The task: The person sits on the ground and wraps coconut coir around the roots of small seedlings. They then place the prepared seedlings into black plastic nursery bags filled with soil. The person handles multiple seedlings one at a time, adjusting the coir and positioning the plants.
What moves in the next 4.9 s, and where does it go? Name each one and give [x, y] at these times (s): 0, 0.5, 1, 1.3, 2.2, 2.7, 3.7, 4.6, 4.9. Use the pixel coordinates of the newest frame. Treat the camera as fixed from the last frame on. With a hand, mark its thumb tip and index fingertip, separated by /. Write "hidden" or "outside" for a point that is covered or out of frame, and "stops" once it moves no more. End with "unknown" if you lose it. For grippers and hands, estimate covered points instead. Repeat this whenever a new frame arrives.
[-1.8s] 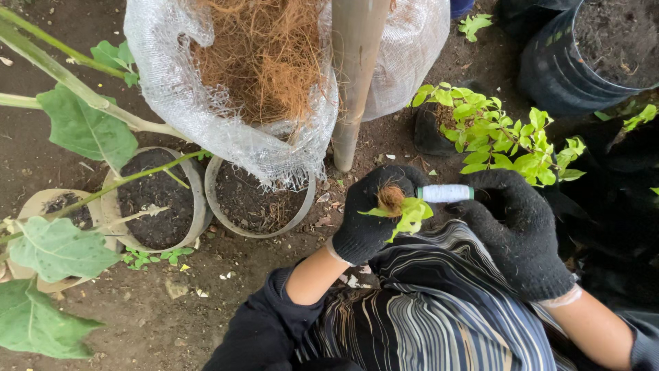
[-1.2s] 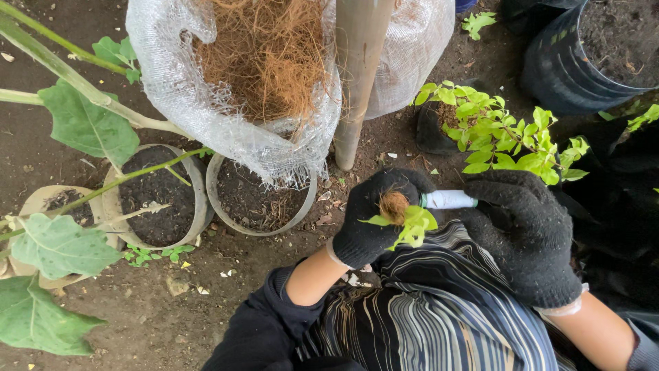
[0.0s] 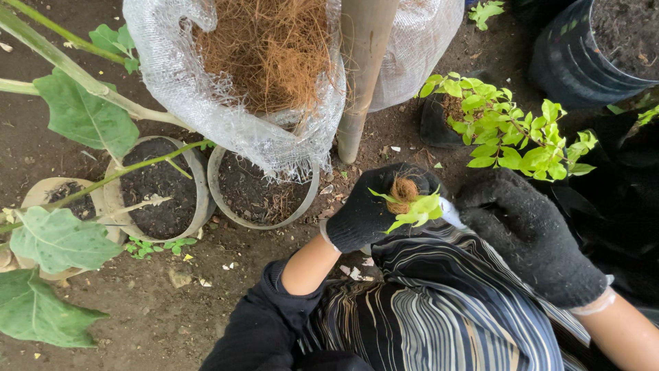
seedling with coir-wrapped roots: [408, 199] [406, 178] [399, 166] [397, 172] [385, 167] [438, 169] [425, 157] [456, 181] [451, 178]
spool of white thread: [448, 211] [451, 191] [434, 184] [427, 187] [432, 179] hidden hidden hidden [485, 173]
left hand: [425, 213]/[429, 189] [430, 198]/[425, 175] [421, 185]/[420, 176] [418, 182]/[423, 180] [400, 165]/[405, 159] [450, 196]/[451, 177] [443, 153]/[445, 145] [462, 183]/[476, 167] [460, 189]/[477, 162]
right hand: [468, 219]/[468, 206] [483, 200]/[483, 192] [469, 203]/[471, 197] [467, 209]/[461, 197] [478, 176]/[468, 181] [512, 167]/[492, 158] [487, 197]/[478, 203] [530, 175]/[533, 163] [488, 206]/[491, 187]

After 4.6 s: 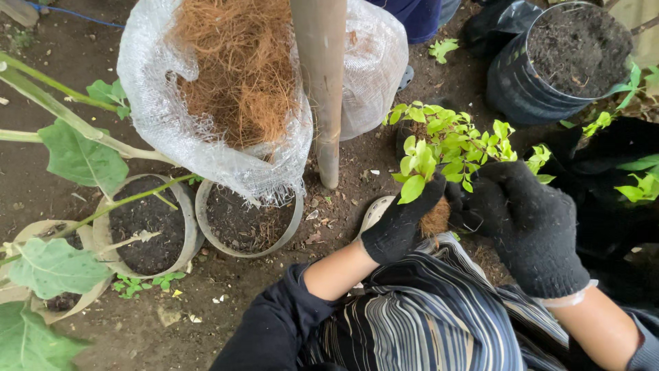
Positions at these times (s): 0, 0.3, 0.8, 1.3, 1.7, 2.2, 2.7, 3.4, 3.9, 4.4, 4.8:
seedling with coir-wrapped roots: [427, 196] [421, 193] [416, 192] [402, 175] [425, 191] [434, 198] [430, 204] [491, 177] [446, 159] [456, 195] [465, 197]
left hand: [433, 197]/[444, 182] [430, 203]/[443, 177] [424, 185]/[435, 176] [400, 159]/[415, 161] [429, 199]/[444, 180] [451, 223]/[460, 201] [441, 220]/[441, 194] [505, 187]/[513, 160] [463, 150]/[456, 140] [479, 204]/[488, 181] [473, 225]/[492, 184]
right hand: [482, 186]/[484, 175] [451, 216]/[452, 199] [443, 225]/[442, 206] [431, 228]/[426, 215] [457, 221]/[454, 218] [463, 212]/[459, 200] [462, 216]/[458, 186] [500, 221]/[518, 171] [441, 250]/[439, 231] [486, 219]/[480, 181] [501, 209]/[498, 187]

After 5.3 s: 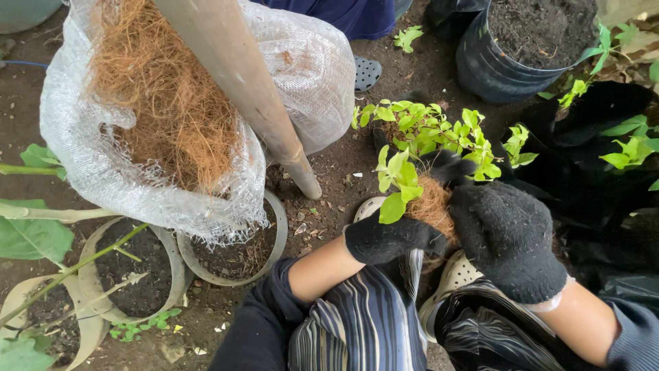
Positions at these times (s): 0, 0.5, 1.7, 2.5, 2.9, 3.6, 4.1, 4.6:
seedling with coir-wrapped roots: [422, 200] [447, 209] [445, 181] [445, 178] [444, 196] [444, 203] [419, 178] [432, 182]
left hand: [441, 236]/[446, 164] [446, 261]/[455, 207] [445, 207]/[459, 208] [434, 198]/[444, 182] [428, 222]/[454, 204] [458, 229]/[466, 209] [408, 171]/[432, 160] [441, 195]/[448, 181]
right hand: [456, 213]/[455, 201] [487, 203]/[487, 189] [443, 262]/[433, 233] [466, 264]/[453, 240] [469, 227]/[471, 205] [482, 203]/[484, 182] [447, 219]/[442, 198] [454, 220]/[449, 200]

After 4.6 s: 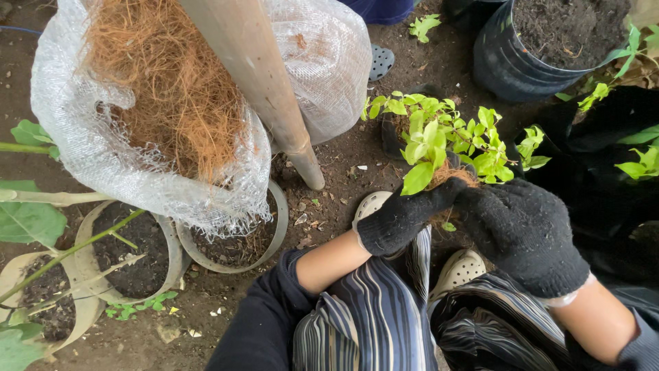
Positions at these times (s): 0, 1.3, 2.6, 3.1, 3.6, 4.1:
seedling with coir-wrapped roots: [441, 177] [415, 157] [451, 174] [455, 166] [419, 152] [452, 165]
left hand: [450, 190]/[458, 176] [417, 186]/[427, 165] [455, 212]/[456, 163] [464, 213]/[474, 171] [426, 162]/[438, 140] [450, 196]/[464, 171]
right hand: [464, 217]/[460, 196] [434, 235]/[429, 213] [482, 195]/[484, 185] [475, 186]/[476, 172] [442, 215]/[447, 197] [473, 225]/[473, 194]

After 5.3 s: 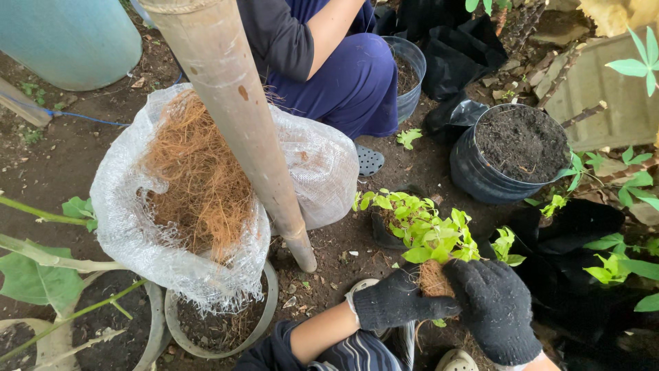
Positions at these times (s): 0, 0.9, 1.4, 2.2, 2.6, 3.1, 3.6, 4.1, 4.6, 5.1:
seedling with coir-wrapped roots: [435, 268] [434, 274] [434, 279] [425, 261] [396, 248] [417, 259] [430, 257] [436, 265] [429, 264] [438, 253]
left hand: [448, 307]/[461, 280] [440, 304]/[455, 278] [428, 311]/[444, 293] [443, 305]/[448, 280] [406, 256]/[407, 235] [430, 287]/[439, 272] [446, 303]/[450, 268] [449, 312]/[454, 287] [417, 272]/[437, 271] [437, 300]/[447, 270]
right hand: [453, 290]/[450, 266] [453, 283]/[449, 263] [451, 275]/[452, 263] [447, 264]/[447, 257] [417, 309]/[416, 290] [445, 291]/[443, 277] [449, 277]/[453, 267] [452, 269]/[453, 263] [451, 267]/[450, 259] [452, 263]/[454, 257]

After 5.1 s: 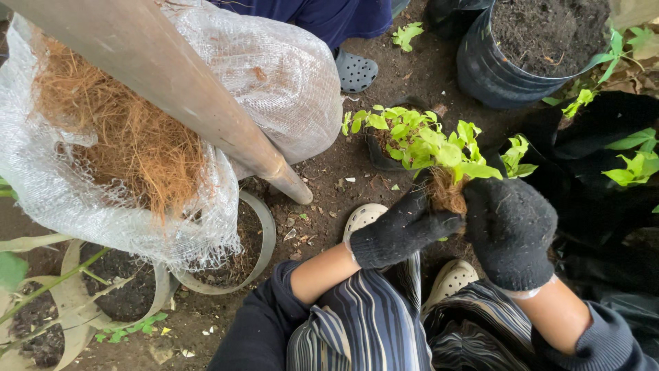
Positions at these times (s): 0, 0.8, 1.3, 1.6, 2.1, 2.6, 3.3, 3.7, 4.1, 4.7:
seedling with coir-wrapped roots: [448, 183] [419, 168] [440, 189] [438, 198] [438, 182] [434, 177] [427, 176] [425, 168] [447, 191] [446, 190]
left hand: [445, 234]/[458, 202] [417, 189]/[432, 170] [458, 238]/[458, 177] [445, 234]/[447, 210] [460, 223]/[463, 188] [441, 207]/[450, 188] [419, 202]/[424, 173] [423, 202]/[431, 184] [457, 249]/[468, 200] [457, 238]/[460, 194]
right hand: [465, 196]/[468, 190] [429, 237]/[421, 221] [463, 202]/[465, 190] [460, 196]/[461, 187] [462, 204]/[465, 191] [464, 191]/[467, 184] [466, 192]/[469, 181] [433, 238]/[427, 218] [462, 214]/[463, 202] [465, 206]/[469, 197]

